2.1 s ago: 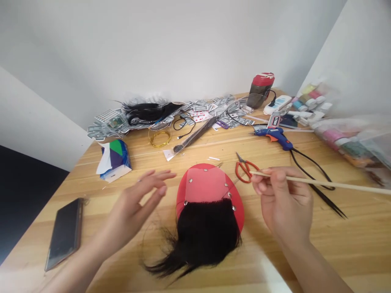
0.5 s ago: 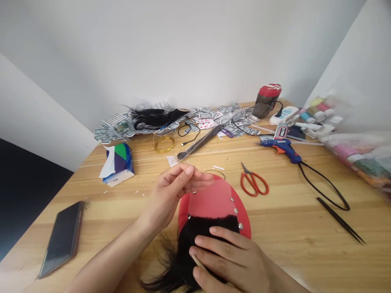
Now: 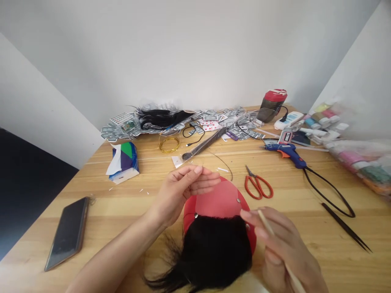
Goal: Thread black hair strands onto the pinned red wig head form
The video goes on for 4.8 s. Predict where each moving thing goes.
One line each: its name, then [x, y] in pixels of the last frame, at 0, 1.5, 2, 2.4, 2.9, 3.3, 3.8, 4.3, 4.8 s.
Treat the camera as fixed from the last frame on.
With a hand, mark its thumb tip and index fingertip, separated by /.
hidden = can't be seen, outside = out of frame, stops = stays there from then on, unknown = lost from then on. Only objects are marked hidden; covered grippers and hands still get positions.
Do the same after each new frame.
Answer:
long wooden hair hook tool: hidden [276, 232] [236, 252] [248, 240] [262, 239] [261, 244] [259, 244] [272, 249] [292, 253]
left hand: [205, 166]/[209, 173] [197, 178]/[205, 185] [183, 163]/[189, 165] [220, 196]/[221, 177] [215, 196]/[219, 200] [228, 202]/[226, 207] [226, 195]/[223, 201] [215, 191]/[220, 191] [219, 194]/[219, 193]

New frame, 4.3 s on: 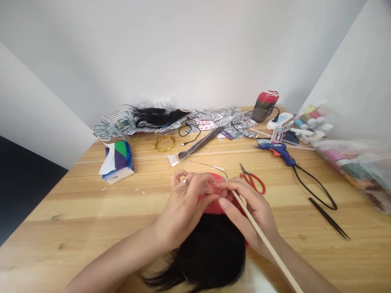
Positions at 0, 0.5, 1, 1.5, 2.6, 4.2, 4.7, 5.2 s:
long wooden hair hook tool: [266, 240] [284, 243] [279, 242] [273, 241] [274, 238] [302, 210] [303, 233] [301, 233]
right hand: [220, 196]/[214, 189] [221, 191]/[221, 198] [225, 187]/[222, 193] [221, 193]/[220, 192] [224, 187]/[225, 196] [239, 202]/[243, 206] [244, 213]/[249, 219] [244, 213]/[248, 219]

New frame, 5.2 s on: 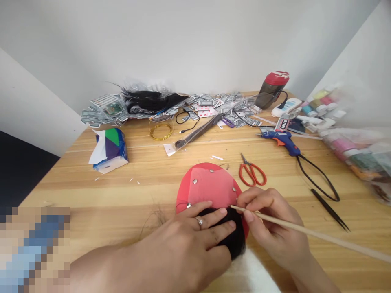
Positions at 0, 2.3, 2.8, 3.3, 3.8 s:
long wooden hair hook tool: [312, 233] hidden hidden [301, 244] outside
black smartphone with blue lock screen: [34, 246] [23, 258] [51, 245] [100, 205] [297, 154]
left hand: [223, 256]/[228, 259] [60, 239]/[46, 236] [70, 233]/[58, 230] [117, 179]/[132, 175] [215, 156]/[231, 158]

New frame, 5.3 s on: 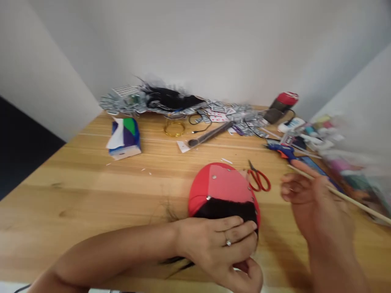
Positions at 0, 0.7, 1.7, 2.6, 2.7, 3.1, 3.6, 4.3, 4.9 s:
long wooden hair hook tool: [339, 195] [338, 228] [318, 241] [319, 237] [319, 237] [329, 217] [339, 198] [298, 198] [300, 197]
left hand: [246, 253]/[251, 258] [226, 207]/[238, 215] [230, 233]/[245, 230] [230, 234]/[250, 223] [229, 231]/[249, 220] [233, 224]/[250, 224] [244, 191]/[243, 204] [242, 196]/[236, 202] [240, 200]/[237, 204]
right hand: [320, 177]/[294, 169] [265, 201]/[270, 202] [262, 209]/[270, 214] [263, 208]/[268, 211] [262, 208]/[268, 212] [261, 202]/[269, 207] [264, 192]/[265, 202] [272, 194]/[268, 202] [271, 193]/[266, 201]

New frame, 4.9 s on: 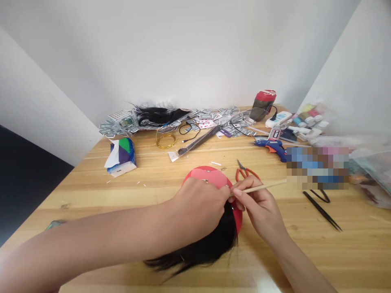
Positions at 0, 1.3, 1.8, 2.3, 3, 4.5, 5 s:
long wooden hair hook tool: [260, 187] hidden hidden [254, 197] [300, 202] [298, 203] [295, 204]
left hand: [215, 199]/[215, 204] [219, 214]/[226, 210] unknown

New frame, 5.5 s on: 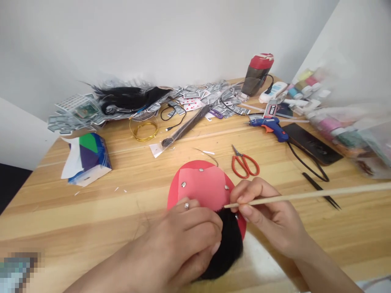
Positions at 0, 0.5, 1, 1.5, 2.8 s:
long wooden hair hook tool: [309, 195] [293, 205] [297, 190] [309, 190] [292, 170]
left hand: [212, 240]/[219, 254] [215, 238]/[219, 254] [206, 229]/[216, 244] [203, 214]/[205, 231] [185, 189]/[182, 204]
right hand: [242, 204]/[241, 209] [238, 206]/[239, 211] [243, 203]/[246, 206] [240, 201]/[243, 208] [265, 168]/[266, 179]

